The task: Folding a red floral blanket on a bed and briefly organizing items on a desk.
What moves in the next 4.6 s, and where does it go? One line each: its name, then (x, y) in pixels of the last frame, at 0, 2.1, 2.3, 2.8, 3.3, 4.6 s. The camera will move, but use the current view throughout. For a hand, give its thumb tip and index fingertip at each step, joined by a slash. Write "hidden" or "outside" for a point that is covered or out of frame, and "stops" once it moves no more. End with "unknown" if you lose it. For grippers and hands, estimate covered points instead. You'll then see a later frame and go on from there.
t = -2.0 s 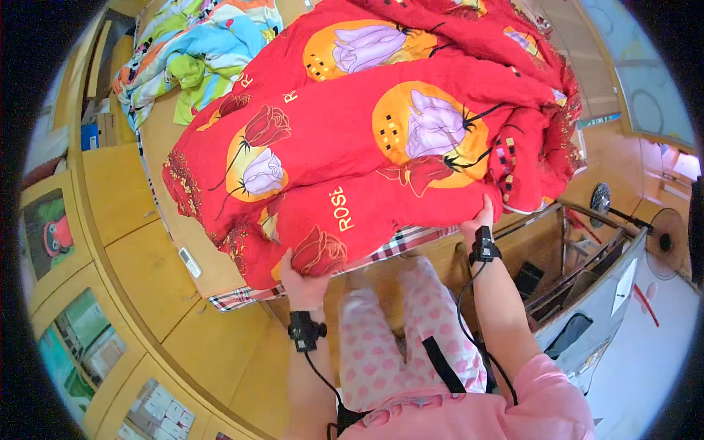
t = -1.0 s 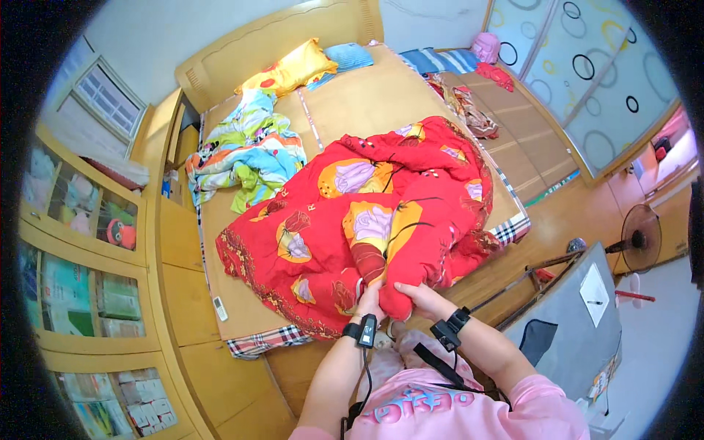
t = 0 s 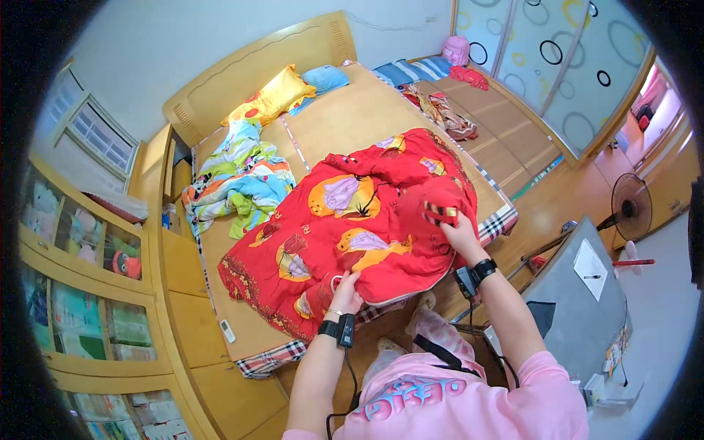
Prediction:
red floral blanket: (352, 231) (377, 202) (373, 211) (368, 218) (387, 173) (381, 177)
left hand: (361, 271)/(363, 266) (440, 212)/(433, 208) (443, 222)/(440, 223) (455, 239)/(453, 240) (459, 185)/(452, 173) (458, 211)/(433, 195)
right hand: (444, 222)/(444, 208) (456, 199)/(454, 202) (451, 183)/(454, 190) (441, 200)/(449, 200) (458, 117)/(460, 105) (453, 179)/(448, 173)

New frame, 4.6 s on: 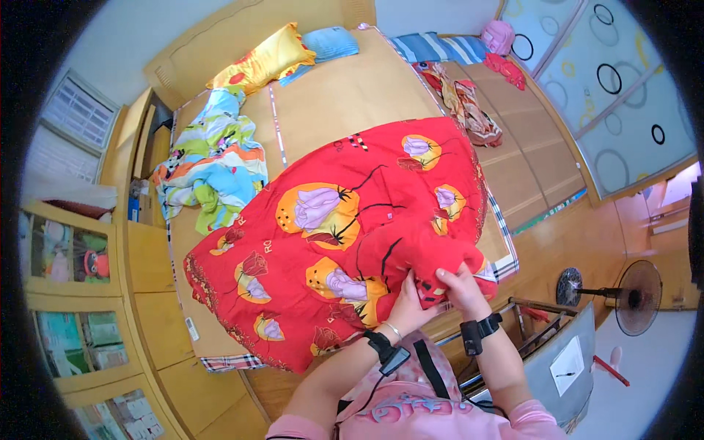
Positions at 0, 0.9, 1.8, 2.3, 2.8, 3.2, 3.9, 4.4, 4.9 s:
red floral blanket: (341, 236) (282, 294) (267, 301) (290, 280) (300, 277) (315, 270) (278, 282) (273, 284) (283, 296)
left hand: (435, 300)/(410, 267) (378, 341)/(334, 306) (332, 319)/(342, 313) (265, 346)/(272, 329) (223, 353)/(228, 335) (257, 350)/(263, 334) (249, 348)/(264, 336) (264, 354)/(277, 345) (274, 376)/(291, 367)
right hand: (438, 270)/(437, 252) (370, 260)/(355, 261) (374, 255)/(350, 258) (427, 253)/(407, 251) (469, 245)/(444, 240) (489, 243)/(481, 233) (323, 346)/(339, 329) (329, 337)/(328, 322) (352, 328)/(362, 303)

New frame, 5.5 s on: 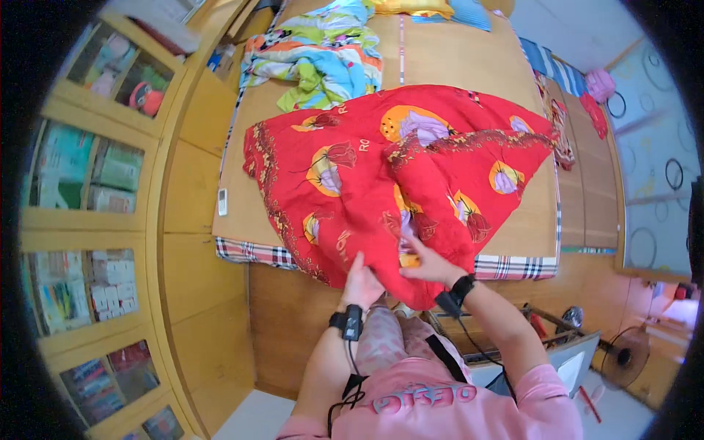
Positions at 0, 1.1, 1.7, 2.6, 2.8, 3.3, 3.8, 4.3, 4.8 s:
red floral blanket: (385, 187) (353, 231) (379, 287) (364, 172) (373, 172) (391, 178) (408, 176) (406, 180) (364, 165)
left hand: (357, 250)/(380, 244) (272, 308)/(268, 293) (250, 363)/(245, 341) (348, 223)/(364, 224) (346, 223)/(357, 217) (357, 234)/(363, 233) (425, 227)/(414, 229) (384, 188)/(379, 211) (324, 200)/(328, 203)
right hand: (404, 268)/(404, 234) (405, 331)/(393, 317) (439, 369)/(426, 352) (376, 255)/(376, 237) (405, 229)/(411, 221) (457, 244)/(470, 227) (477, 227)/(474, 220) (507, 273)/(493, 269) (453, 274)/(439, 274)

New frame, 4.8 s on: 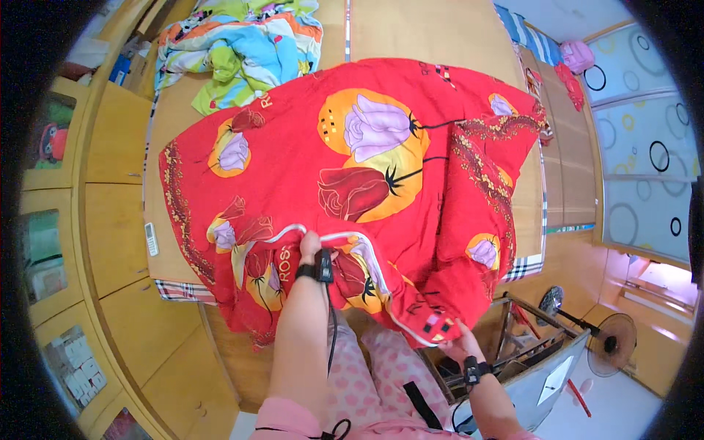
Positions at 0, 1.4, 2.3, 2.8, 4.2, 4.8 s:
red floral blanket: (352, 192) (376, 91) (337, 160) (313, 169) (289, 223) (309, 212)
left hand: (314, 230)/(319, 231) (234, 64)/(257, 48) (292, 224)/(302, 227) (235, 227)/(245, 226) (243, 243)/(251, 238) (267, 258)/(269, 260)
right hand: (458, 318)/(443, 316) (518, 52)/(515, 38) (363, 219)/(348, 196) (362, 202)/(363, 188) (310, 277)/(307, 276) (307, 251)/(300, 222)

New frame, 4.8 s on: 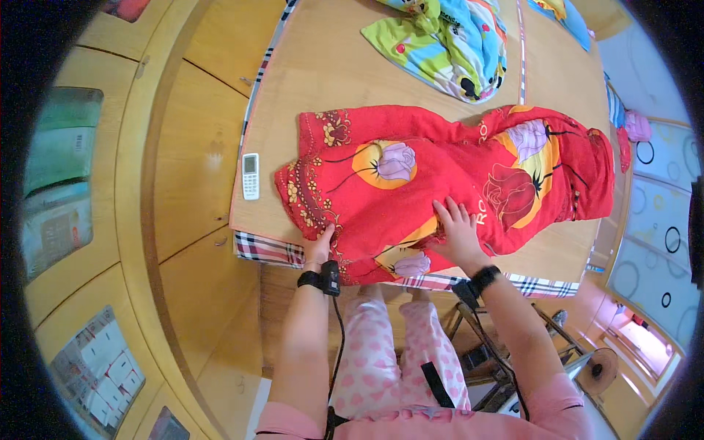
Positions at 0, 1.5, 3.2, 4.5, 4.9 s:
red floral blanket: (440, 187) (448, 195) (432, 163) (401, 168) (430, 169)
left hand: (330, 226)/(323, 225) (325, 285)/(319, 284) (317, 205)/(314, 199) (255, 227)/(239, 222) (427, 231)/(416, 223)
right hand: (438, 239)/(442, 202) (476, 259)/(475, 255) (396, 199)/(389, 171) (378, 252)/(363, 229) (484, 234)/(485, 229)

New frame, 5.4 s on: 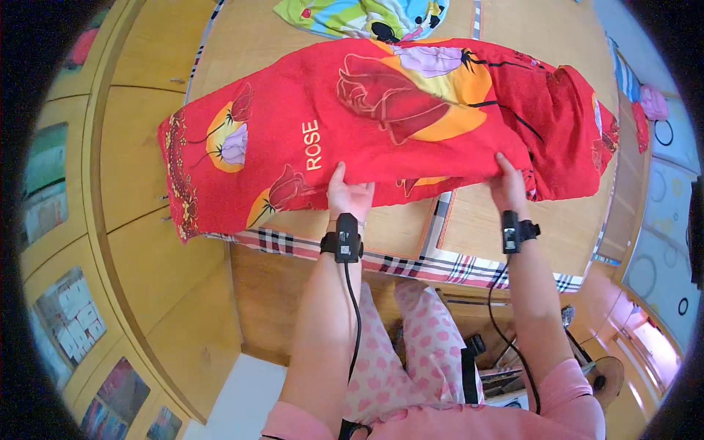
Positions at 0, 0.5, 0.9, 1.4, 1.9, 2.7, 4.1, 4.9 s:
red floral blanket: (385, 126) (405, 127) (421, 122) (494, 122) (537, 125) (507, 152) (506, 158) (509, 158)
left hand: (350, 157)/(360, 150) (356, 191)/(361, 187) (416, 177)/(422, 193) (481, 163)/(487, 178) (478, 163)/(479, 178) (441, 205)/(445, 215) (450, 215)/(445, 206) (488, 205)/(483, 178)
right hand: (506, 156)/(504, 146) (498, 173)/(496, 169) (526, 188)/(514, 194) (605, 171)/(592, 160) (614, 173)/(613, 164) (572, 223)/(561, 218) (576, 201)/(577, 193) (561, 187)/(552, 180)

